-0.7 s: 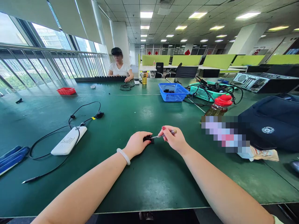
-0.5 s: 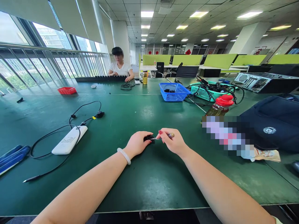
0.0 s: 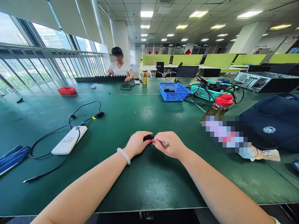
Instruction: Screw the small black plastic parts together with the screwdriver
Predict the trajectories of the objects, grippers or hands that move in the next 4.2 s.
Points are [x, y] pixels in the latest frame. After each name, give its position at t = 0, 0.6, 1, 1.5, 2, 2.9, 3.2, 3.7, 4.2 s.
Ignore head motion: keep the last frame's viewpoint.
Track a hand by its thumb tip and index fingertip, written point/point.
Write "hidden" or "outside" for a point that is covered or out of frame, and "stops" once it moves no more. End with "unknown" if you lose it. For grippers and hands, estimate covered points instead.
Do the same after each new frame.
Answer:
small screwdriver: [161, 142] [156, 154] [158, 149] [164, 140] [166, 132] [159, 131] stops
left hand: [150, 140]/[153, 135] [148, 141]/[152, 134] [149, 141]/[153, 134] [150, 141]/[153, 132] [150, 142]/[153, 128] [152, 144]/[154, 129] [152, 145]/[154, 133] [152, 145]/[153, 137] [152, 145]/[153, 137]
right hand: [153, 140]/[159, 148] [146, 151]/[154, 153] [150, 146]/[156, 151] [158, 135]/[159, 144] [160, 126]/[160, 137] [154, 132]/[154, 132] [153, 133]/[157, 134] [159, 130]/[160, 122] [162, 128]/[157, 126]

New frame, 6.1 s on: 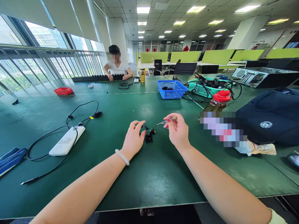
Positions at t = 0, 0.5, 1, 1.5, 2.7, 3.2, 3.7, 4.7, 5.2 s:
small screwdriver: [167, 121] [162, 125] [162, 126] stops
small black plastic parts assembly: [149, 136] [148, 137] [147, 138] [129, 142] [93, 120] [89, 129] hidden hidden [92, 129]
left hand: [144, 131]/[145, 123] [144, 136]/[146, 128] [149, 140]/[151, 138] [131, 142]/[135, 142] [96, 119]/[93, 115] [83, 120]/[87, 116] unknown
right hand: [168, 119]/[167, 119] [161, 122]/[161, 123] [162, 121]/[161, 123] [162, 122]/[160, 123] [161, 123]/[160, 123] [161, 124]/[159, 123] stops

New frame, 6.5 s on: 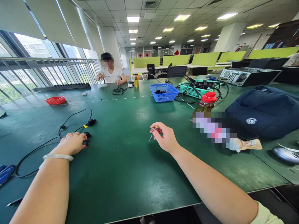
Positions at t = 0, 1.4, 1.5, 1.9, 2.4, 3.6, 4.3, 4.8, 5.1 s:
small black plastic parts assembly: [87, 138] [89, 132] stops
left hand: [84, 146]/[86, 140] [90, 134]/[91, 132] [90, 134]/[92, 131] unknown

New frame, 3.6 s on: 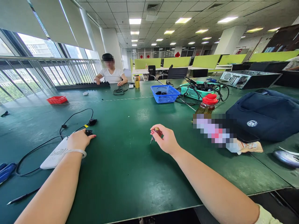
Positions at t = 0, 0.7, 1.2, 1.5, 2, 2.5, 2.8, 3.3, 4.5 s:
small screwdriver: [154, 135] [155, 135] [155, 135] [155, 135] [154, 135] [158, 133] [159, 132] [157, 140] [145, 158]
small black plastic parts assembly: [88, 133] [88, 133] [88, 132] [88, 131] [89, 133] [143, 140] [147, 143] [146, 143] [143, 141]
right hand: [153, 132]/[151, 134] [153, 133]/[151, 134] [153, 132]/[152, 134] [152, 132]/[151, 134] [152, 133]/[151, 133] [159, 126]/[160, 128] [157, 127]/[159, 129] [153, 134]/[155, 146] [134, 158]/[144, 160]

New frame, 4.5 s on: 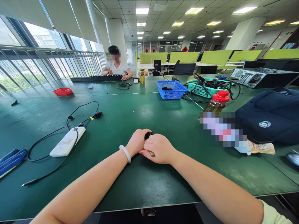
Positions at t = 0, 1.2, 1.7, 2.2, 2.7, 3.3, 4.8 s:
small screwdriver: [151, 152] [163, 131] [151, 151] [161, 133] [155, 139] [159, 134] [160, 128]
right hand: [140, 151]/[149, 154] [160, 121]/[160, 134] [143, 157]/[152, 153] [156, 127]/[160, 137] [146, 137]/[153, 144] [154, 131]/[153, 138] [157, 122]/[158, 129]

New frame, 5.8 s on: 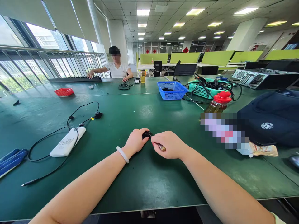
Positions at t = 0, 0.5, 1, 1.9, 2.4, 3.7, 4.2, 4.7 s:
small screwdriver: [159, 145] [164, 132] [161, 139] [155, 144] [160, 129] [162, 129] [160, 131] [159, 132]
right hand: [156, 144]/[159, 149] [162, 129]/[161, 136] [159, 139]/[156, 141] [151, 142]/[152, 145] [157, 127]/[160, 127] [163, 125]/[162, 126] [161, 128]/[159, 130] [158, 132]/[156, 133]

